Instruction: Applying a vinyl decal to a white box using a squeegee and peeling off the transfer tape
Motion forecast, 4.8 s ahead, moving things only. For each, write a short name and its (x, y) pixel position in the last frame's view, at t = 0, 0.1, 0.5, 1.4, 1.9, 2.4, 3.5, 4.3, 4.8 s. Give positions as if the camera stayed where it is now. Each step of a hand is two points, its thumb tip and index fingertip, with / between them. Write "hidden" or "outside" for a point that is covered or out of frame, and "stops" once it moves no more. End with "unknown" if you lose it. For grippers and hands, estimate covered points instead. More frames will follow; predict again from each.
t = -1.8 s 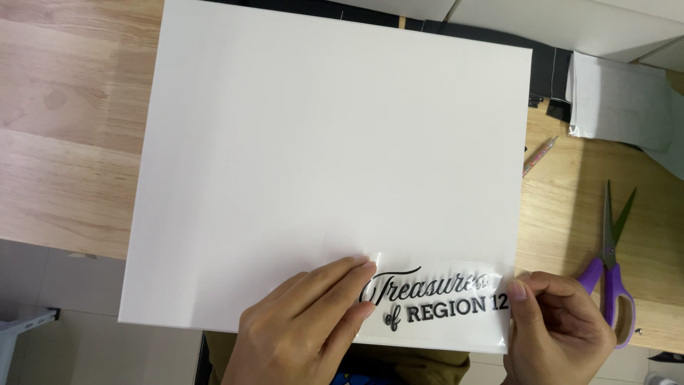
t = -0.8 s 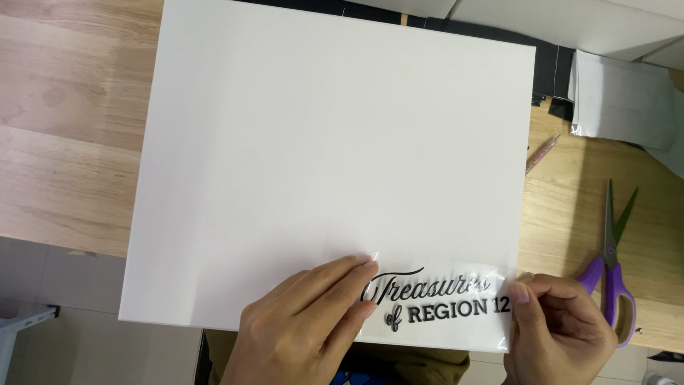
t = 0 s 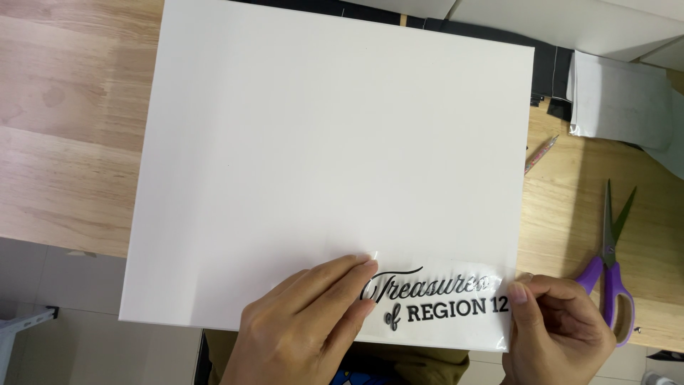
black vinyl lettering decal: (434, 297) (434, 298) (434, 297) (433, 296) (421, 279) stops
clear transfer tape: (434, 303) (434, 303) (434, 301) (429, 296) (434, 297) (417, 269) stops
orange squeegee with black felt edge: hidden hidden hidden hidden hidden hidden (453, 276) (426, 301) (399, 286)
left hand: (370, 291)/(374, 264) (370, 291)/(374, 264) (369, 292)/(374, 266) (364, 292)/(373, 253) (372, 318)/(361, 273) (362, 341)/(387, 325) (357, 316)/(357, 317) (346, 313)/(345, 317) (336, 317)/(348, 318)
right hand: (513, 280)/(527, 286) (513, 280)/(527, 286) (512, 280)/(526, 286) (509, 280)/(536, 293) (579, 251)/(579, 257) (530, 137)/(516, 142) (425, 284)/(439, 223) (407, 300)/(410, 261) (382, 283)/(390, 241)

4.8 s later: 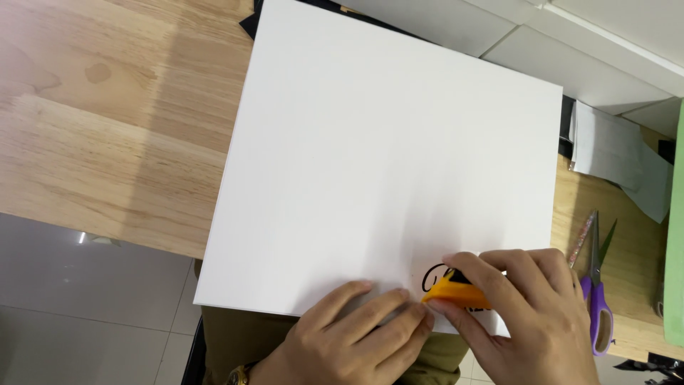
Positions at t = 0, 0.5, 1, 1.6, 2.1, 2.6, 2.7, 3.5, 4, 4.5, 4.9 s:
clear transfer tape: (430, 265) (430, 265) (430, 265) (430, 265) (430, 265) (430, 265) (430, 265) (430, 265) (449, 292) (456, 294) (455, 294)
orange squeegee with black felt edge: (462, 291) (463, 276) (517, 260) (517, 291) (593, 271) (520, 326) (531, 319) (563, 258) (613, 277) stops
left hand: (420, 316)/(427, 318) (421, 320)/(427, 318) (430, 315)/(428, 320) (433, 316)/(432, 319) (435, 314)/(436, 320) (434, 315)/(435, 322) (434, 316)/(435, 324) (425, 313)/(432, 323) (432, 328)/(421, 331) (432, 323)/(428, 334) (434, 325)/(430, 333)
right hand: (440, 289)/(457, 250) (440, 272)/(462, 233) (468, 266)/(497, 221) (474, 284)/(502, 241) (512, 267)/(557, 231) (463, 305)/(504, 263) (476, 301)/(520, 256) (534, 261)/(562, 219) (538, 278)/(540, 276) (536, 295)/(539, 298) (523, 310)/(523, 315)

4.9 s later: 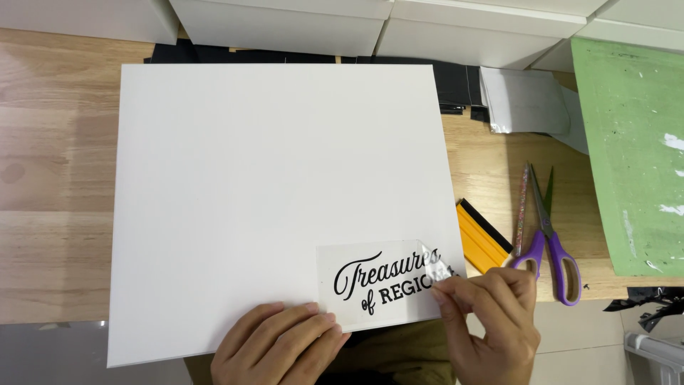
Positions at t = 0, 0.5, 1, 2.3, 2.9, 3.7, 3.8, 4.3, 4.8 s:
orange squeegee with black felt edge: (483, 237) (483, 237) (483, 237) (478, 232) (491, 272) (486, 258) (483, 244) (486, 252) (470, 238)
left hand: (340, 322)/(340, 331) (337, 327)/(338, 332) (333, 322)/(335, 328) (445, 300)/(447, 296) (446, 303)/(441, 301) (447, 300)/(440, 298) (444, 300)/(440, 296) (441, 305)/(438, 299) (425, 306)/(426, 314)
right hand: (439, 284)/(440, 288) (410, 304)/(417, 306) (439, 292)/(456, 284) (464, 247)/(481, 224) (468, 284)/(487, 236) (464, 271)/(477, 228) (459, 261)/(478, 219) (468, 262)/(487, 222) (475, 228)/(471, 215)

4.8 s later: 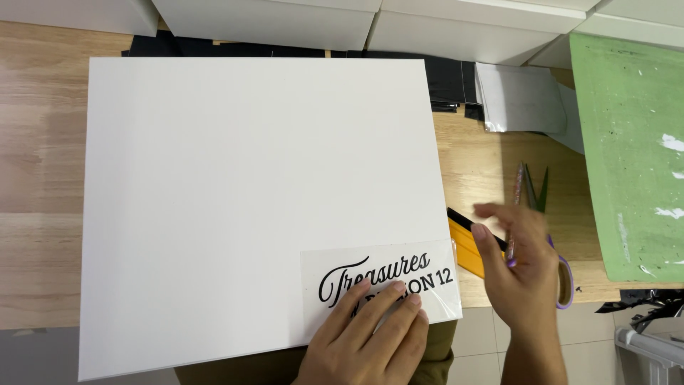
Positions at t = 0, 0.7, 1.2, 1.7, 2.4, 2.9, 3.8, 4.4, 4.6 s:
clear transfer tape: (379, 279) (379, 280) (372, 280) (369, 283) (361, 281) (366, 284) (397, 332) (370, 323) (361, 328)
left hand: (420, 312)/(420, 320) (416, 314)/(417, 316) (411, 323)/(414, 325) (398, 346)/(405, 346) (390, 355)/(387, 344) (360, 369)/(371, 348) (387, 307)/(396, 308) (349, 309)/(367, 314) (333, 310)/(358, 318)
right hand: (472, 228)/(468, 215) (456, 266)/(460, 274) (418, 301)/(428, 309) (404, 319)/(407, 321) (390, 350)/(384, 335) (362, 356)/(378, 356) (428, 335)/(439, 322) (430, 323)/(433, 317) (430, 324)/(434, 318)

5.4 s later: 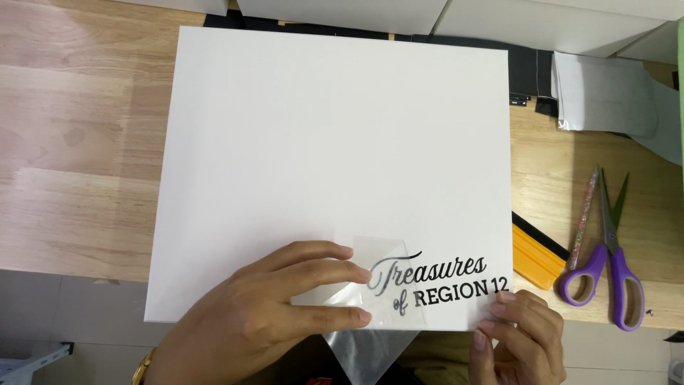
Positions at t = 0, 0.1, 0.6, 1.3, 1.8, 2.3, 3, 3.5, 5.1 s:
clear transfer tape: (373, 310) (370, 310) (347, 312) (322, 316) (311, 321) (308, 329) (242, 378) outside hidden
left hand: (334, 309)/(366, 320) (330, 313)/(360, 322) (298, 316)/(334, 326) (253, 319)/(294, 336) (229, 340)/(269, 344) (210, 358)/(253, 355) outside outside outside/(506, 360)
right hand: (482, 329)/(486, 325) (482, 330)/(485, 326) (483, 332)/(487, 325) (485, 331)/(486, 323) (487, 329)/(490, 321) (487, 327)/(488, 321) (492, 336)/(499, 332) outside (650, 342)/(660, 344)

